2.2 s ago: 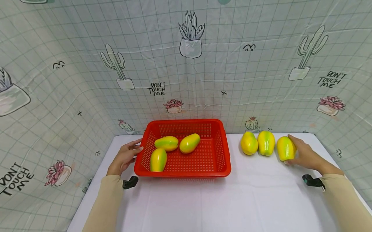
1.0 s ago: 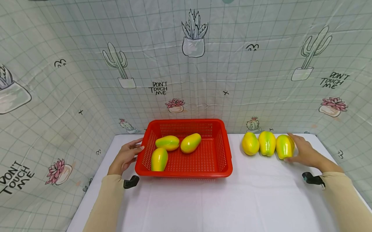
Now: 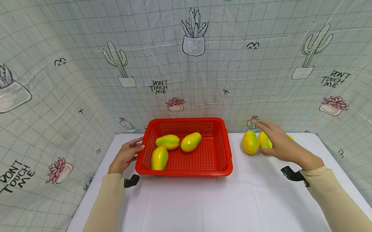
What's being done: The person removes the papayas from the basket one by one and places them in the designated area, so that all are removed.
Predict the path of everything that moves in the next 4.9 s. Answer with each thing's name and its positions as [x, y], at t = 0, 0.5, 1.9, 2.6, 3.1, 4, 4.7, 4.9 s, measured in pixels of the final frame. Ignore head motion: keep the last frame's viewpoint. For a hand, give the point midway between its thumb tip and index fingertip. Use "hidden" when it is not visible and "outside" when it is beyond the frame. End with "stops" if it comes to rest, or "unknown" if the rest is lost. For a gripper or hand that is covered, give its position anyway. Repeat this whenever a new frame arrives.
yellow-green papaya: [191, 142] [191, 142] [191, 142] [191, 142] [188, 143] [186, 150] [187, 153] [187, 153]
right hand: [256, 137] [234, 137] [197, 140] [191, 143] [192, 143] [187, 147] [186, 153] [186, 152]

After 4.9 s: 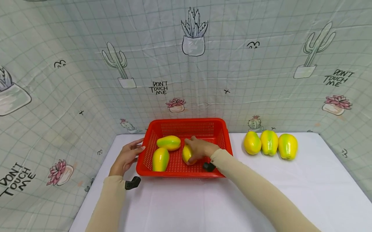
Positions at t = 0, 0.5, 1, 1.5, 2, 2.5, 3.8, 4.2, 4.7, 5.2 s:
yellow-green papaya: [188, 154] [189, 155] [190, 156] [193, 157] [202, 152] [225, 145] [263, 171] [264, 170] [260, 169] [259, 164]
right hand: [187, 153] [187, 153] [189, 155] [192, 157] [200, 150] [221, 142] [256, 167] [257, 168] [257, 167] [248, 151]

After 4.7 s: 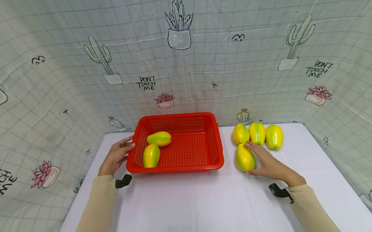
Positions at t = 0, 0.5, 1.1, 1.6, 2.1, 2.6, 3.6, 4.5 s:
yellow-green papaya: [245, 158] [240, 150] stops
right hand: [246, 158] [237, 143] [209, 130] [185, 131] [169, 139] [159, 146] [153, 153] [152, 158]

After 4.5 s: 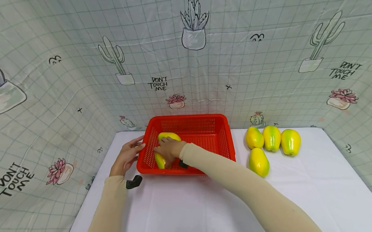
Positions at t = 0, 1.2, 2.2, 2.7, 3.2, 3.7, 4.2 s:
yellow-green papaya: [160, 159] [179, 148] [217, 147] [238, 156] [257, 164] [277, 167] [288, 165]
right hand: [162, 159] [179, 147] [215, 151] [237, 158] [256, 167] [273, 171] [285, 167]

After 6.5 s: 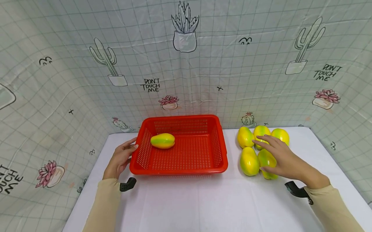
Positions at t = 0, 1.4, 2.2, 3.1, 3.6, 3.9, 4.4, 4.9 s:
yellow-green papaya: [163, 140] [163, 140] [163, 140] [159, 142] [162, 144] [166, 145] [171, 150] [172, 151]
right hand: [256, 155] [191, 146] [175, 140] [162, 144] [163, 146] [167, 146] [171, 151] [172, 153]

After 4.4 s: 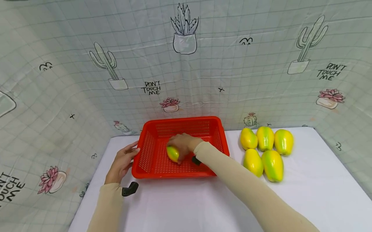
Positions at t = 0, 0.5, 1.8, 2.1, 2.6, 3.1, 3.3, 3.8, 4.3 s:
yellow-green papaya: [173, 153] [174, 154] [179, 157] [182, 157] [189, 157] [199, 150] [206, 149] [228, 150] [256, 154]
right hand: [173, 154] [174, 156] [180, 158] [182, 159] [188, 158] [197, 153] [205, 152] [226, 153] [253, 155]

